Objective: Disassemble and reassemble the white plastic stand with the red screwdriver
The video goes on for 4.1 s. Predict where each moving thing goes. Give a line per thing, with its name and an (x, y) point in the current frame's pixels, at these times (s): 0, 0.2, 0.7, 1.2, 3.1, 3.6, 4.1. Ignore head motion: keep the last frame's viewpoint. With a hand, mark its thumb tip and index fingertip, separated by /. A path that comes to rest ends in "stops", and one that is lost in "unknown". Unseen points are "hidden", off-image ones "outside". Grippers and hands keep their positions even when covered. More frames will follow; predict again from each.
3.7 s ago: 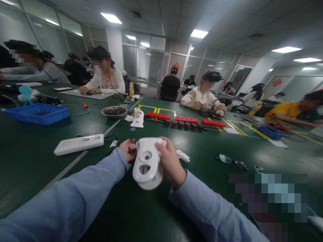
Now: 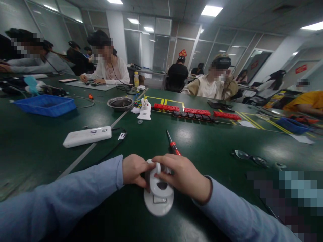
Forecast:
white plastic clamp stand base: (158, 191) (159, 191) (164, 210) (164, 210) (154, 178) (160, 180) (160, 185)
white two-pronged hinge bracket: (158, 168) (164, 170) (164, 170) hidden (158, 141) hidden hidden
left hand: (150, 188)/(154, 172) (151, 182)/(157, 170) (139, 121)/(151, 127) (155, 133)/(164, 131) (153, 162)/(147, 164) (160, 168)/(158, 163) (151, 145)/(144, 153)
right hand: (156, 177)/(152, 162) (170, 160)/(154, 155) (178, 152)/(169, 147) (161, 166)/(157, 158) (156, 161)/(154, 159) (197, 186)/(190, 182) (191, 166)/(180, 163)

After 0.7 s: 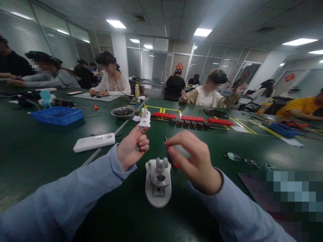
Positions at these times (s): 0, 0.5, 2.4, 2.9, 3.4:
white plastic clamp stand base: (158, 184) (158, 184) (153, 172) (158, 175) (158, 178)
white two-pronged hinge bracket: (161, 165) hidden (156, 144) hidden hidden
left hand: (141, 126)/(151, 131) (154, 135)/(160, 133) (153, 162)/(148, 164) (158, 168)/(157, 163) (151, 148)/(145, 155)
right hand: (169, 145)/(163, 144) (158, 159)/(155, 154) (155, 160)/(153, 159) (183, 170)/(177, 168) (180, 159)/(172, 157)

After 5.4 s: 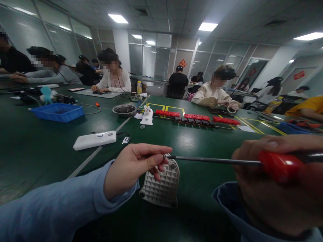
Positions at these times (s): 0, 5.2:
white plastic clamp stand base: (160, 184) (165, 175)
left hand: (167, 159)/(171, 150) (156, 154)/(177, 166)

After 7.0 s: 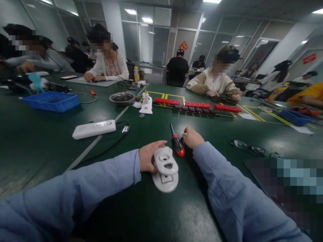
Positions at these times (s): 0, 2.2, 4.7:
white plastic clamp stand base: (165, 169) (169, 157) (155, 176)
left hand: (159, 173)/(167, 142) (145, 122)/(150, 120) (139, 142)/(155, 131)
right hand: (184, 133)/(183, 132) (173, 133)/(172, 132) (154, 138)/(149, 156)

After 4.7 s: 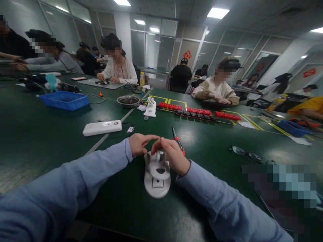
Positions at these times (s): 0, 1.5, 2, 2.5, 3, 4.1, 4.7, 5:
white plastic clamp stand base: (157, 175) (157, 175) (157, 175) (160, 152) (161, 141) (161, 153) (167, 156) (167, 156)
white two-pronged hinge bracket: (160, 157) (162, 156) (162, 156) (162, 131) (165, 126) hidden hidden hidden
red and black screwdriver: (178, 142) (178, 142) (178, 142) (178, 142) (178, 142) (177, 141) (183, 137) (229, 107)
small round washer: hidden (213, 153) (202, 150) (168, 141) hidden hidden hidden hidden
left hand: (147, 140)/(160, 133) (155, 136)/(159, 135) (147, 170)/(159, 143) (159, 144)/(155, 148) (162, 144)/(159, 146) (154, 137)/(150, 142) (143, 125)/(143, 122) (146, 109)/(150, 105)
right hand: (161, 137)/(155, 153) (210, 146)/(211, 142) (200, 144)/(204, 145) (170, 142)/(169, 141) (167, 140)/(164, 139) (169, 141)/(172, 139) (182, 131)/(181, 130) (231, 105)/(228, 97)

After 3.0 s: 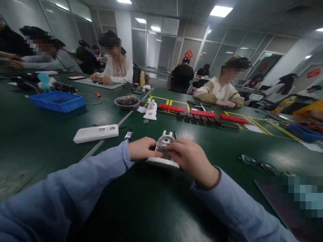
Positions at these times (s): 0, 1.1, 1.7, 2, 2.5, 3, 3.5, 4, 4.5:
white plastic clamp stand base: (164, 154) (165, 175) (174, 190) stops
red and black screwdriver: (176, 135) (181, 150) (188, 145) (249, 113) outside outside outside outside (291, 151)
small dark screw: hidden hidden hidden hidden (189, 139) (191, 143) (187, 143) (184, 144) (182, 138)
left hand: (164, 156)/(161, 156) (155, 145)/(151, 152) (143, 131)/(143, 128) (146, 114)/(150, 110) (192, 130)/(193, 114) (193, 135)/(187, 110) (191, 134)/(171, 109) (187, 133)/(174, 112) (168, 120)/(171, 113)
right hand: (170, 152)/(167, 151) (172, 151)/(175, 149) (186, 138)/(185, 137) (252, 113)/(249, 102) unknown

